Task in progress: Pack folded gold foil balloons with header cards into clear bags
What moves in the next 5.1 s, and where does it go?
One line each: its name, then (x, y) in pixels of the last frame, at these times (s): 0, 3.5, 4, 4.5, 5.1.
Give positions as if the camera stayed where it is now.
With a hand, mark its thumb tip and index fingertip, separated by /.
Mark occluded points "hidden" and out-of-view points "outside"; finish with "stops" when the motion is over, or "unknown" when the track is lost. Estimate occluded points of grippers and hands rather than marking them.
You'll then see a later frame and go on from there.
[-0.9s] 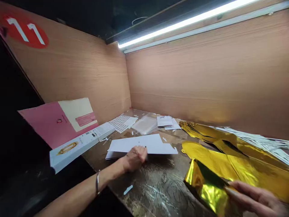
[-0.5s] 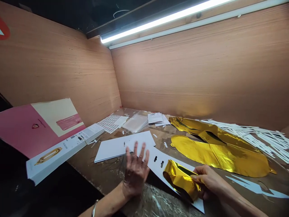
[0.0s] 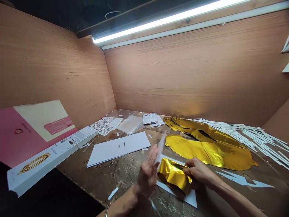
white printed header card: hidden (190, 142) (196, 136) (184, 190) (181, 171)
clear plastic bag: hidden (170, 143) (158, 145) (159, 143) (161, 142)
right hand: (185, 172)/(185, 174) (198, 144)/(195, 141) (205, 140)/(203, 138) (198, 189)/(195, 190) (188, 165)/(183, 165)

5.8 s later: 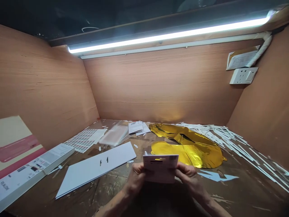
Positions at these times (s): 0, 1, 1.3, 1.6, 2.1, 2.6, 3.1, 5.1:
white printed header card: (160, 168) (155, 156) (152, 154) (153, 153) (153, 153) (153, 154) (156, 147) (157, 165)
clear plastic bag: (160, 172) (156, 162) (153, 159) (152, 157) (154, 158) (154, 158) (157, 149) (159, 171)
thin white straw: hidden hidden hidden hidden (252, 165) (217, 148) (177, 163) hidden
left hand: (154, 173)/(158, 168) (151, 155)/(147, 157) (153, 161)/(149, 151) (158, 171)/(158, 159) (153, 168)/(155, 161) (151, 169)/(154, 165) (158, 156)/(159, 156) (159, 189)/(161, 172)
right hand: (171, 169)/(167, 170) (166, 160)/(166, 157) (172, 156)/(173, 154) (231, 146)/(238, 142) (243, 153)/(246, 156) (221, 157)/(219, 154) (190, 171)/(186, 171) unknown

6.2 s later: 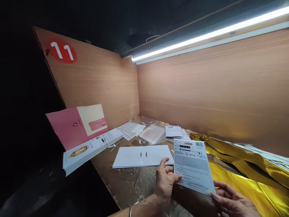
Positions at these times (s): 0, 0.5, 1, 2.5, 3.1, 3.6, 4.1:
white printed header card: (193, 166) (190, 163) (196, 171) (191, 170) (173, 128) (172, 129) (169, 129)
clear plastic bag: (193, 168) (189, 165) (196, 172) (191, 171) (173, 130) (172, 129) (170, 130)
gold foil balloon: (251, 190) (251, 190) (251, 190) (251, 190) (251, 190) (256, 201) (275, 199)
left hand: (183, 177)/(175, 163) (176, 160)/(177, 154) (180, 162)/(188, 168) (186, 174)/(188, 174) (173, 132)/(171, 132) (172, 127)/(169, 126) (282, 191)/(278, 181)

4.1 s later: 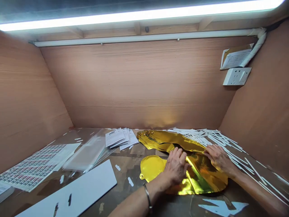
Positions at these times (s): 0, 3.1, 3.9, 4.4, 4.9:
gold foil balloon: (190, 174) outside outside outside outside
left hand: (191, 166)/(189, 157) outside outside outside outside
right hand: (205, 152)/(206, 156) outside outside outside outside

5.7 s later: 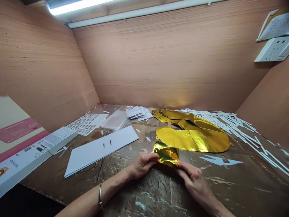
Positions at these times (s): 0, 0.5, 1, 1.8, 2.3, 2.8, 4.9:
gold foil balloon: (166, 155) (167, 155) (168, 153) (163, 171) (168, 164) (172, 157) hidden
white printed header card: (103, 148) (103, 148) (103, 148) (103, 148) (105, 146) (123, 154) (148, 154)
left hand: (155, 162)/(160, 160) (157, 158)/(162, 153) (164, 168)/(166, 158) (148, 160)/(149, 155) (109, 156)/(107, 151) (119, 164)/(123, 159) (146, 142)/(145, 140)
right hand: (177, 168)/(174, 169) (177, 161)/(179, 169) unknown

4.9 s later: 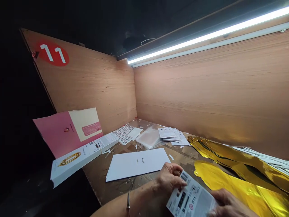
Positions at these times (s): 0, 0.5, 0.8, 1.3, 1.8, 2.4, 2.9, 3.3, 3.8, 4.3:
white printed header card: (191, 198) (199, 188) (203, 182) (209, 174) (221, 163) (227, 157) (254, 197) outside outside outside
clear plastic bag: (149, 137) (152, 136) (152, 134) (181, 174) (198, 189) (206, 179) (182, 170) (184, 171) (189, 180) outside
left hand: (186, 177)/(184, 174) (151, 137)/(151, 135) (151, 133)/(152, 133) (195, 208)/(190, 184) (193, 191)/(200, 204) (200, 189)/(206, 188) (184, 180)/(184, 189) (186, 182)/(186, 192) (186, 187)/(189, 197) (209, 203)/(218, 200)

